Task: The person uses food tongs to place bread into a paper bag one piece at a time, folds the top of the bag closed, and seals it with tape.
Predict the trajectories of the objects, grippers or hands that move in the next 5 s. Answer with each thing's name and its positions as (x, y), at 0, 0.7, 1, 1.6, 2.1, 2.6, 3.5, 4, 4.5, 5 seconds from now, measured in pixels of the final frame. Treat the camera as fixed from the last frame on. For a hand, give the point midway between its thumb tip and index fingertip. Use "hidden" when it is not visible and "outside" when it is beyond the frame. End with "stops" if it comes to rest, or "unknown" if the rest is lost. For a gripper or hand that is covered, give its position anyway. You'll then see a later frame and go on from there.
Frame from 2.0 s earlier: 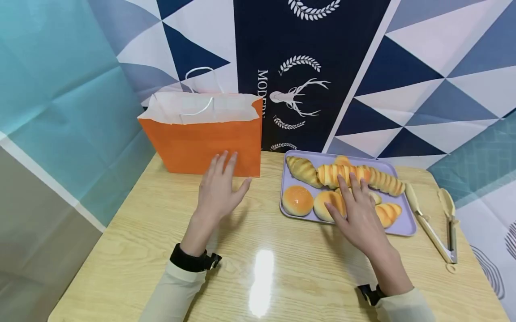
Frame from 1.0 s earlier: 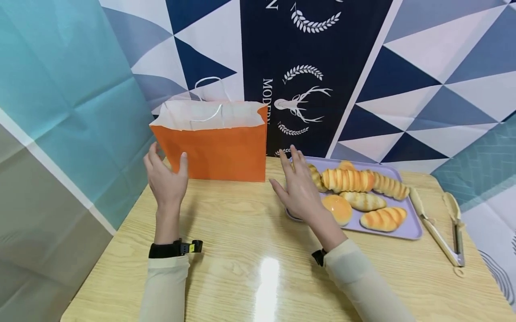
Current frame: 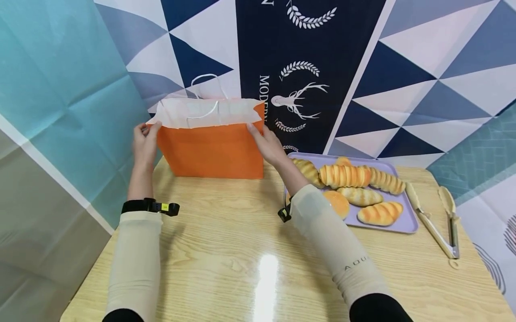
orange paper bag: (211, 139) (215, 145) (218, 154) (225, 167) (228, 173) stops
left hand: (159, 120) (171, 129) (177, 140) (181, 158) (182, 166) (179, 165) (175, 149) stops
right hand: (263, 122) (268, 129) (274, 140) (284, 156) (289, 164) (293, 166) (389, 173) (454, 207) (447, 224) (449, 227)

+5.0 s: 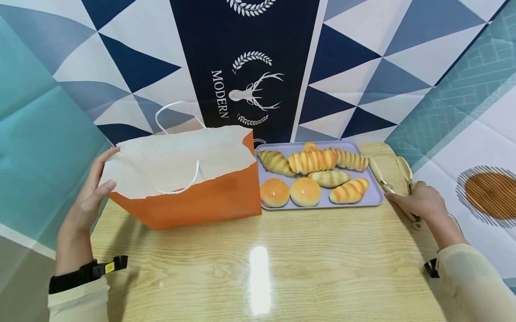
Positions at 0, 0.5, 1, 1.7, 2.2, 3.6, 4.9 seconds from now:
cream food tongs: (398, 187) (401, 187) (413, 185) (386, 168) (354, 172) (336, 168) (334, 164)
right hand: (411, 196) (412, 198) (420, 195) (394, 182) (365, 180) (349, 168) (348, 164)

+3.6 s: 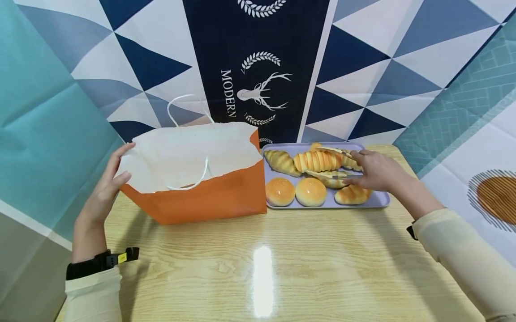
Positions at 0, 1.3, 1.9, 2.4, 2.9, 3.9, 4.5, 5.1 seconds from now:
cream food tongs: (342, 167) (340, 162) (335, 145) (329, 131) (306, 124) (260, 129) (241, 140) (242, 144)
large ridged orange bread: (318, 161) (315, 157) (306, 137) (300, 119) (275, 112) (224, 122) (206, 137) (209, 141)
right hand: (355, 169) (355, 164) (353, 151) (351, 138) (331, 134) (283, 134) (261, 143) (261, 145)

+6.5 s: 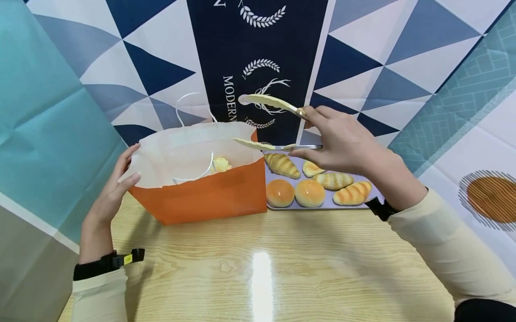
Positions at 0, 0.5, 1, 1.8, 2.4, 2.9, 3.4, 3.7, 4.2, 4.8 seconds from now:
cream food tongs: (284, 127) (315, 134) (317, 156) (310, 187) (306, 194) (304, 195) (303, 194) (303, 194) (306, 188) (309, 164)
round golden bun: (280, 193) (280, 193) (280, 193) (280, 193) (280, 193) (279, 191) (278, 191) (278, 192) (279, 185) (282, 159)
right hand: (304, 138) (331, 147) (334, 165) (325, 190) (321, 199) (319, 200) (318, 200) (318, 200) (320, 192) (327, 169)

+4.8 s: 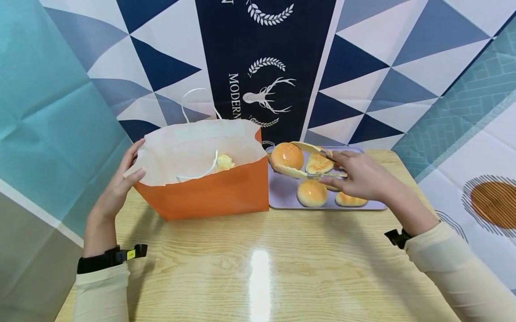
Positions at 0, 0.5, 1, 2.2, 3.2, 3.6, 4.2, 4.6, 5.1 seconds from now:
cream food tongs: (314, 164) (318, 146) (316, 130) (271, 132) (283, 130) (308, 134) (331, 156) (333, 178) (333, 195)
round golden bun: (287, 157) (287, 137) (280, 120) (234, 123) hidden hidden hidden hidden hidden
right hand: (331, 169) (337, 152) (335, 145) (289, 140) (303, 140) (324, 144) (346, 169) (348, 189) (347, 200)

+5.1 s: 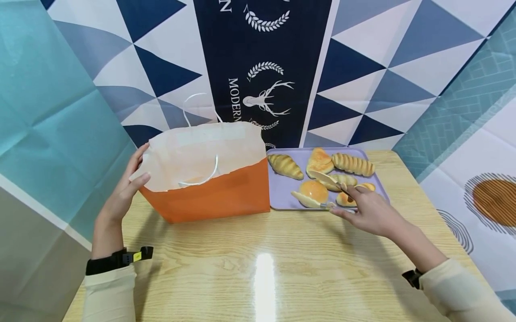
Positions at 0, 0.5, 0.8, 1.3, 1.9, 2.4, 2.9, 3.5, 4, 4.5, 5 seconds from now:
cream food tongs: (332, 195) (333, 199) (333, 199) (331, 199) (328, 193) (327, 167) (319, 142) (288, 130) (258, 134) (242, 137) (235, 139)
round golden bun: (313, 194) (313, 194) (313, 195) (313, 195) (310, 188) (305, 156) (290, 131) (257, 121) (232, 127) (217, 131) (210, 136)
right hand: (346, 199) (350, 204) (350, 205) (347, 205) (344, 200) (344, 175) (335, 155) (303, 137) (277, 139) (262, 141) (253, 142)

